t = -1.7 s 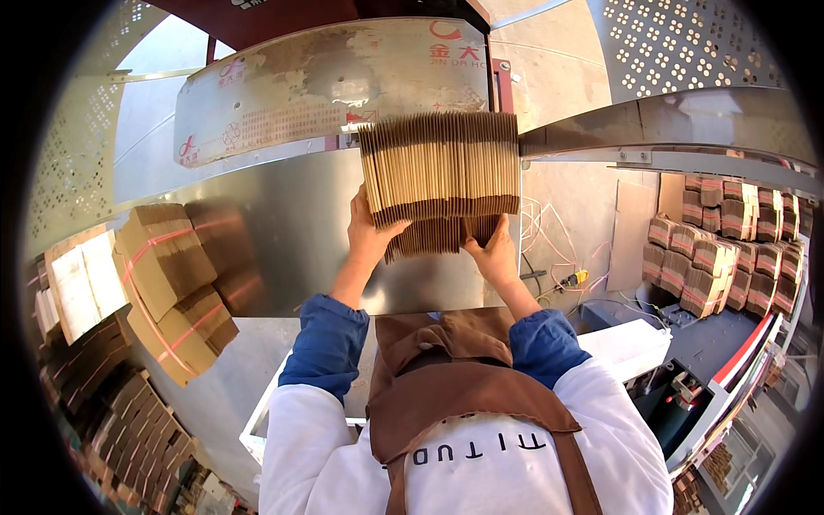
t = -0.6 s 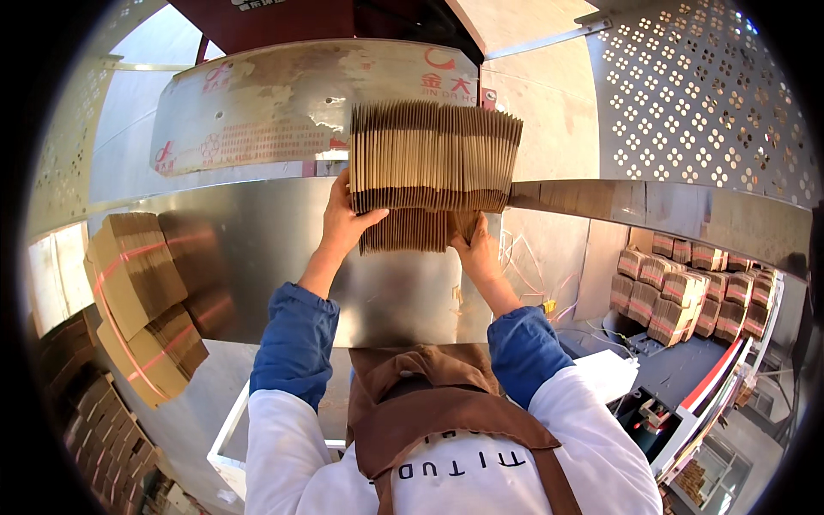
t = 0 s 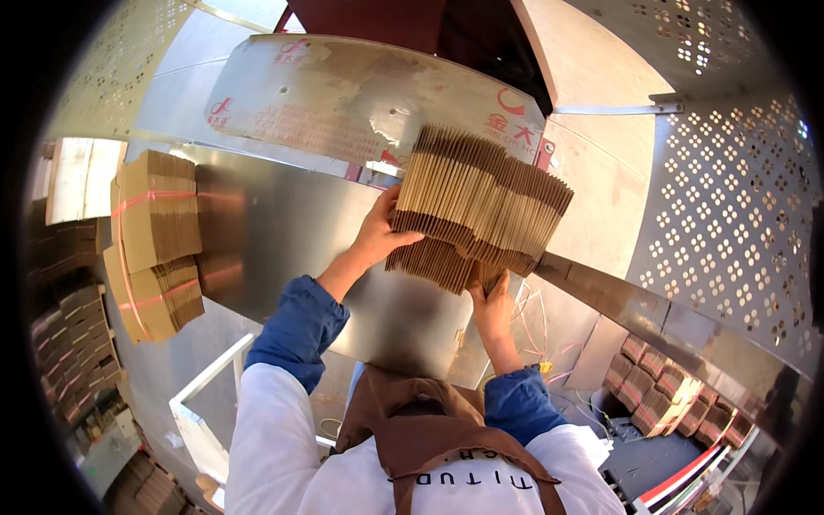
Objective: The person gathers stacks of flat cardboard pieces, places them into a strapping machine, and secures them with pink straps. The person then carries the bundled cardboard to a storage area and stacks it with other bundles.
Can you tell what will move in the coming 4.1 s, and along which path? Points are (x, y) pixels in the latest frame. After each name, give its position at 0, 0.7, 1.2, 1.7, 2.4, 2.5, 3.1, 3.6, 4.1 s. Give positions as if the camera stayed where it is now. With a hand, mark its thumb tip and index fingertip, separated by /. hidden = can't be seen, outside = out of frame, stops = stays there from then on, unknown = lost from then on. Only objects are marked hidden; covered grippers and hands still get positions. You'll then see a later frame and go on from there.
stack of flat brown cardboard pieces: (475, 206) (478, 205) (478, 207) (480, 208) (478, 208) (478, 209) (419, 319) (418, 338) (420, 329)
left hand: (421, 235)/(406, 185) (427, 233)/(410, 185) (432, 233)/(413, 183) (428, 235)/(412, 187) (425, 234)/(412, 186) (425, 233)/(411, 185) (387, 337)/(360, 273) (373, 307)/(360, 261) (378, 276)/(375, 287)
right hand: (475, 284)/(508, 269) (479, 282)/(510, 267) (477, 281)/(511, 265) (474, 281)/(508, 265) (473, 281)/(507, 266) (472, 282)/(506, 267) (452, 361)/(491, 315) (470, 309)/(482, 290) (466, 294)/(496, 259)

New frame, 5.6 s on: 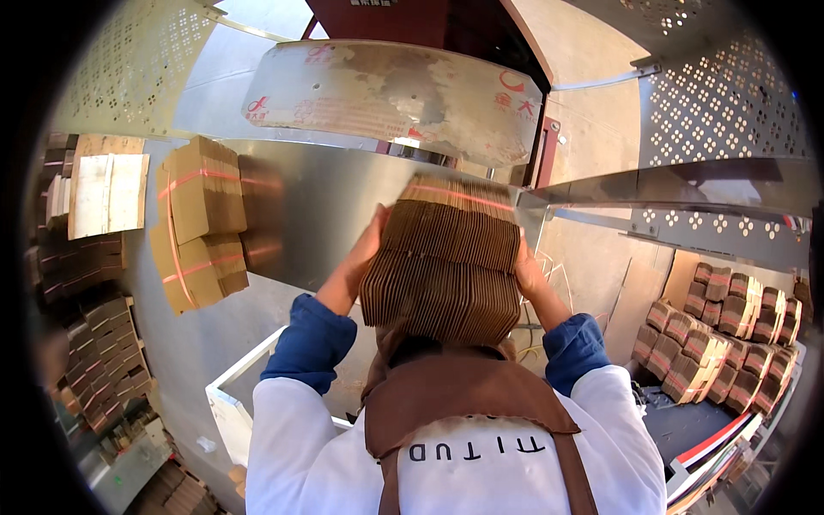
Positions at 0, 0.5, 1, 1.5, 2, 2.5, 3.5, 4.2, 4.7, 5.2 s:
stack of flat brown cardboard pieces: (444, 260) (441, 249) (349, 233) (229, 236) hidden hidden hidden hidden hidden hidden
left hand: (385, 206)/(414, 208) (401, 240)/(385, 221) (318, 226)/(311, 214) (276, 219)/(254, 189) (415, 394)/(442, 379) (389, 454)/(409, 446) (380, 497)/(394, 496) (348, 501)/(359, 491) (342, 511)/(351, 504) (341, 506)/(356, 498)
right hand: (517, 238)/(509, 228) (495, 246)/(501, 224) (400, 227)/(420, 208) (390, 262)/(402, 252) (388, 418)/(388, 415) (322, 418)/(318, 409) (310, 490)/(306, 479) (315, 489)/(321, 477) stops

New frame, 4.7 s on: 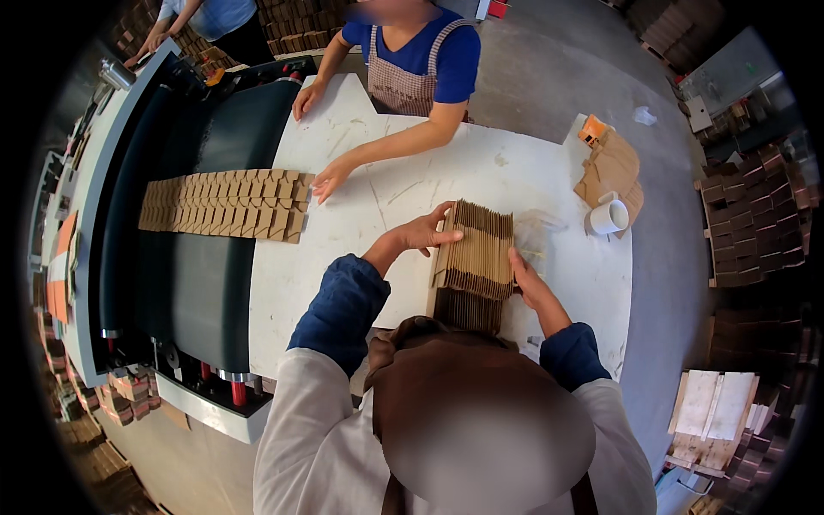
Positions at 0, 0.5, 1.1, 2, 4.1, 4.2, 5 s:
stack of flat brown cardboard pieces: (472, 264) (467, 268) (451, 276) (425, 283) (450, 281) (449, 282) (482, 273)
left hand: (463, 233)/(450, 201) (465, 252)/(440, 229) (469, 251)/(437, 241) (476, 251)/(444, 245) (472, 254)/(439, 241) (472, 254)/(439, 241) (464, 255)/(433, 235)
right hand: (511, 250)/(501, 249) (507, 252)/(497, 252) (496, 249)/(490, 248) (503, 250)/(495, 248) outside outside (570, 246)/(581, 251)

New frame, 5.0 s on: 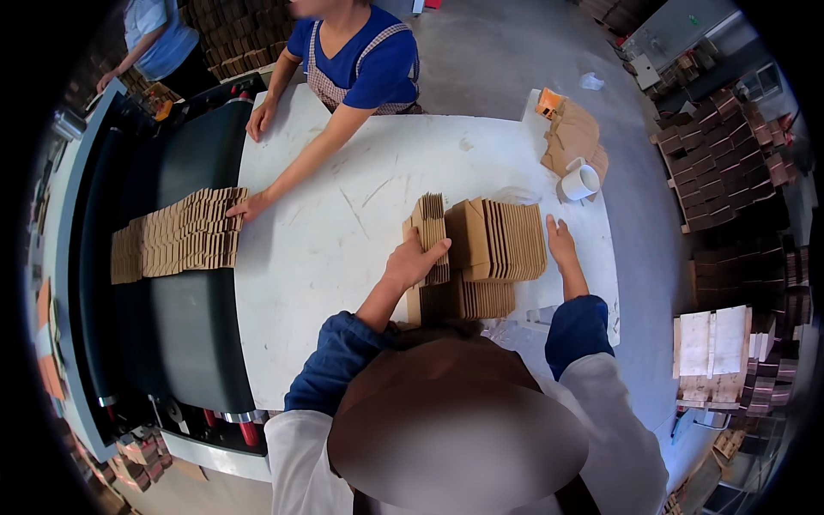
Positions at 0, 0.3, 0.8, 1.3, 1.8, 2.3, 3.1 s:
stack of flat brown cardboard pieces: (476, 255) (460, 252) (453, 252) stops
right hand: (549, 214)/(560, 217) (497, 228)/(501, 225) (485, 228)/(484, 226) stops

